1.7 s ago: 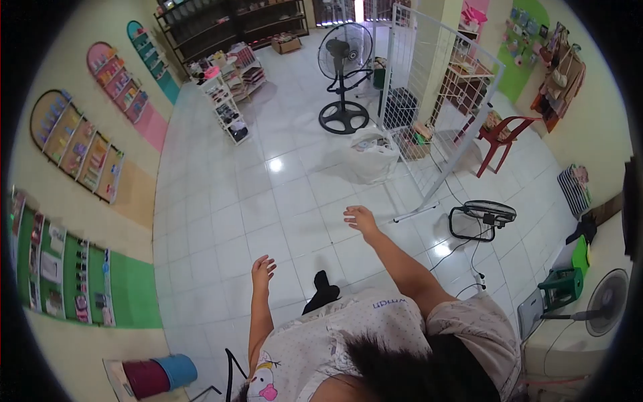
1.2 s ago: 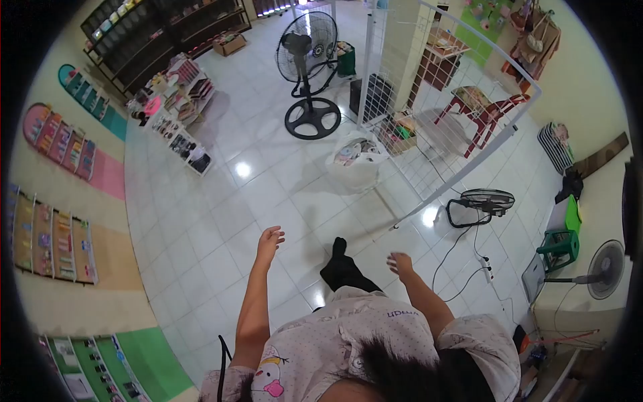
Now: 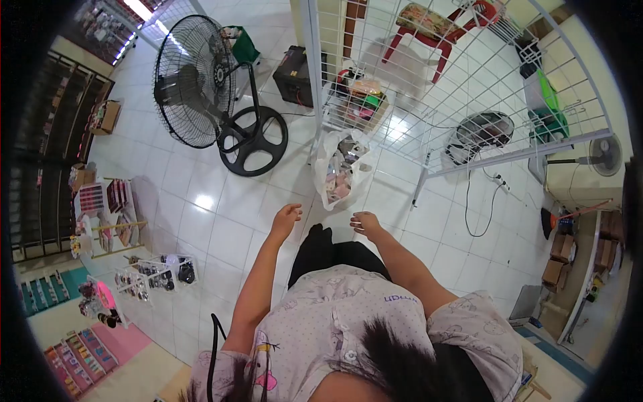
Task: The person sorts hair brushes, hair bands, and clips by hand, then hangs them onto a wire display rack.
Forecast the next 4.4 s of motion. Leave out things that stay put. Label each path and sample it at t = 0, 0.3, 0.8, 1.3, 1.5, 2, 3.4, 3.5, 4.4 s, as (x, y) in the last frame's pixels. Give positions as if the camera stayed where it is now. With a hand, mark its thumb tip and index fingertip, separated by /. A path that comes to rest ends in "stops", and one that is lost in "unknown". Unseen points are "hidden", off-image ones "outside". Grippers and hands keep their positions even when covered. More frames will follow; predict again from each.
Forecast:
left hand: (297, 209)/(300, 204) (325, 189)/(323, 183) (321, 158)/(320, 144) (313, 139)/(316, 139) (307, 147)/(312, 148) (312, 150)/(306, 142) (310, 192)/(311, 189) (312, 190)/(316, 185) (324, 194)/(320, 180)
right hand: (355, 213)/(354, 214) (343, 186)/(341, 189) (371, 169)/(374, 156) (382, 160)/(377, 158) (387, 168)/(380, 167) (379, 162)/(383, 159) (363, 188)/(362, 182) (364, 185)/(363, 177) (339, 180)/(339, 176)

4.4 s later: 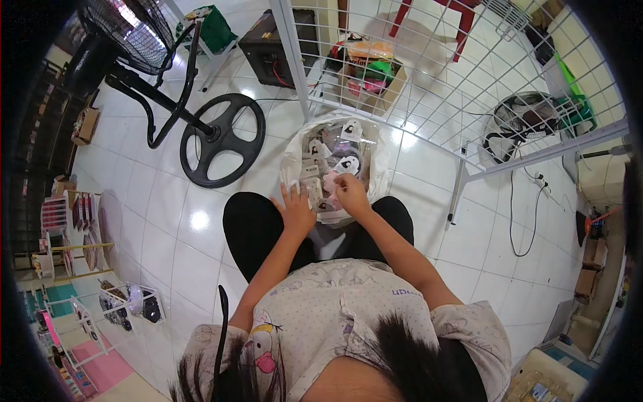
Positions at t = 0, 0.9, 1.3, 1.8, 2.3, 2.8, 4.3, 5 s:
round blue item in clear packet: hidden hidden (327, 156) (309, 159) (309, 164) (250, 177) (270, 155) (270, 147)
left hand: (313, 211)/(306, 187) (300, 211)/(291, 192) (296, 191)/(292, 177) (312, 163)/(310, 154) (302, 162)/(295, 153) (240, 180)/(243, 172) (259, 155)/(267, 146) (267, 151)/(275, 142)
right hand: (338, 186)/(338, 178) (311, 185)/(320, 174) (349, 158)/(351, 156) (326, 149)/(334, 142) (321, 162)/(332, 147) (309, 185)/(317, 182) unknown

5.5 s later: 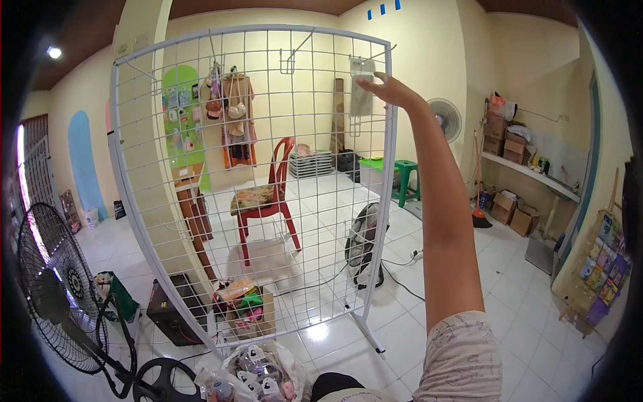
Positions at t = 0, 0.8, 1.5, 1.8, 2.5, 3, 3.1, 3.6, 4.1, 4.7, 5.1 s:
round blue item in clear packet: (221, 388) (261, 299) (391, 65) (397, 65) (383, 73) (371, 81) (371, 81) (371, 81) (371, 81) (371, 81) hidden
round pink item in clear packet: hidden (231, 315) (241, 330) (241, 330) (237, 336) (240, 322) (244, 314) (279, 266) (419, 86) (395, 66) (375, 80)
cream patterned rectangular packet: hidden (215, 303) (250, 333) (251, 332) (246, 338) (210, 304) (206, 297) (223, 307) (177, 355) (192, 369) (206, 367)
left hand: (209, 391)/(210, 383) (222, 319)/(220, 309) (228, 331)/(230, 319) (229, 332)/(230, 322) (226, 338)/(225, 327) (228, 324)/(216, 310) (234, 317)/(219, 304) (223, 322)/(213, 304) (179, 366)/(173, 355) (190, 376)/(187, 369) (202, 375)/(200, 367)
right hand: (355, 83)/(377, 75) (265, 300)/(271, 288) (409, 62)/(411, 65) (404, 51)/(405, 56) (392, 62)/(396, 68) (313, 188)/(314, 167) (261, 302)/(255, 255) (287, 272)/(283, 245) (426, 79)/(440, 70) (401, 59)/(406, 53) (383, 70)/(390, 65)

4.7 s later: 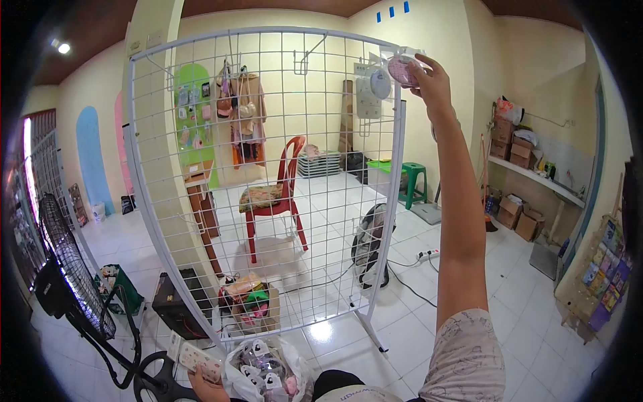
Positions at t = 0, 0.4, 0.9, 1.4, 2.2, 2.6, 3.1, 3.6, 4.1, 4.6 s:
round blue item in clear packet: (380, 83) hidden hidden hidden hidden (427, 133) (388, 185) (431, 103) (429, 99) (442, 94)
round pink item in clear packet: (404, 69) (384, 82) (379, 84) (379, 84) (416, 69) (423, 124) (383, 178) (429, 96) (426, 91) (437, 87)
cream patterned rectangular packet: (197, 360) (211, 358) (254, 288) (270, 286) (267, 291) (270, 267) (340, 149) (395, 73) (385, 73) (388, 71)
left hand: (195, 367)/(192, 360) (207, 365)/(205, 359) (248, 311)/(239, 292) (265, 310)/(255, 292) (262, 318)/(256, 300) (262, 292)/(255, 272) (300, 243)/(292, 219) (297, 270)/(301, 257) (282, 275)/(285, 265) (277, 280)/(281, 272)
right hand: (410, 63)/(414, 57) (392, 73)/(399, 68) (271, 281)/(270, 262) (320, 204)/(329, 184) (398, 59)/(400, 60) (398, 87)/(383, 85) (358, 144)/(353, 150) (415, 75)/(410, 83) (415, 74)/(407, 79) (423, 67)/(416, 74)

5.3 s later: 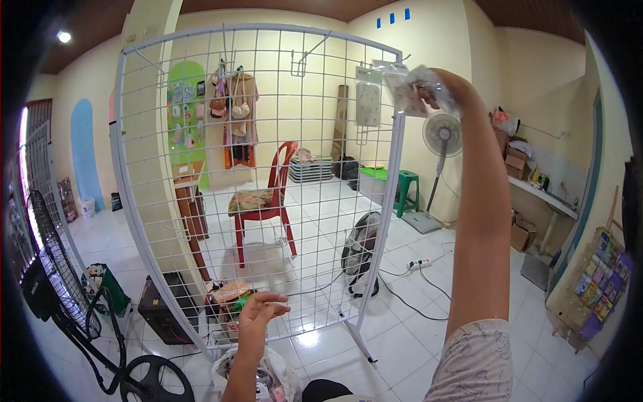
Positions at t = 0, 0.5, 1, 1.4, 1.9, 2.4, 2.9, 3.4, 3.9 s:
round blue item in clear packet: (438, 92) (419, 92) (312, 176) (318, 128) (324, 111) (347, 97) (411, 71) (413, 69) hidden
round pink item in clear packet: (432, 87) (423, 92) (342, 175) (354, 127) (413, 78) (393, 85) (376, 91) (376, 91) hidden
cream patterned rectangular packet: (399, 88) (370, 98) (370, 98) (370, 98) (370, 98) (370, 98) (370, 98) (370, 98) hidden
left hand: (272, 306)/(275, 296) (258, 308)/(262, 300) (347, 208)/(329, 172) (336, 137)/(335, 133) (330, 113)/(322, 113) (347, 95)/(333, 92) (308, 163)/(299, 133) (304, 193)/(302, 160) (253, 289)/(259, 276)
right hand: (416, 75)/(414, 85) (429, 62)/(407, 82) (321, 139)/(335, 117) (366, 117)/(372, 121) (420, 73)/(418, 85) (392, 70)/(389, 79) (417, 65)/(414, 75) (418, 64)/(417, 73) (391, 93)/(392, 95)

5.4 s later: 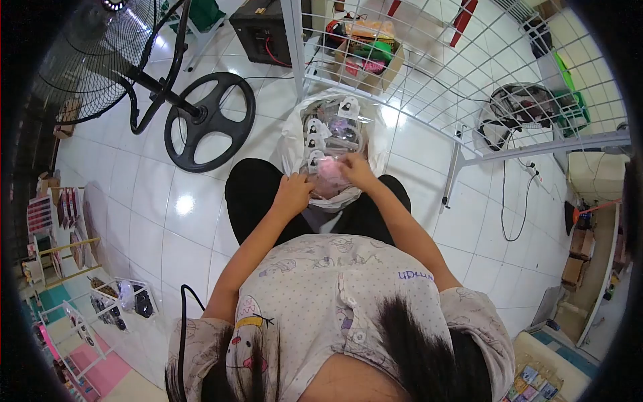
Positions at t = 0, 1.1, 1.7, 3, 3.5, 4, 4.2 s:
pink accessory in clear packet: (331, 168) (399, 141) (368, 135) hidden hidden hidden hidden
pale pink accessory with white tag: hidden (376, 161) (347, 170) (333, 177) (336, 181) (332, 181) (305, 165)
left hand: (307, 194)/(310, 189) (315, 186)/(316, 181) (331, 155)/(334, 155) (333, 159)/(336, 150) (336, 167)/(340, 158) (330, 167)/(330, 155) (297, 149)/(296, 140)
right hand: (337, 168)/(340, 162) (392, 149)/(389, 147) (360, 152)/(361, 145) unknown

